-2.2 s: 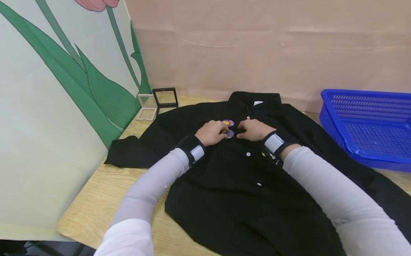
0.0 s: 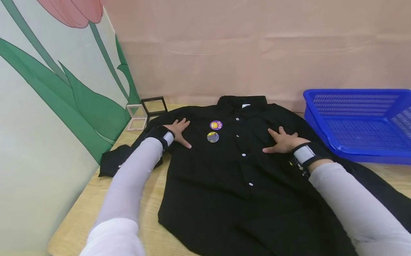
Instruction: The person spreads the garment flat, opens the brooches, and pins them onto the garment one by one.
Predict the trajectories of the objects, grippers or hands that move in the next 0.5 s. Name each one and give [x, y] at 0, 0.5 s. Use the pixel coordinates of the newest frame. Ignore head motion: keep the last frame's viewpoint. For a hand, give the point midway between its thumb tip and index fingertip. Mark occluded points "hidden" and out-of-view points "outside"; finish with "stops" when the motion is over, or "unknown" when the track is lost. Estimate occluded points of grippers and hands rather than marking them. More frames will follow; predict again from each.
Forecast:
left hand: [202, 133] [204, 182]
right hand: [278, 139] [286, 175]

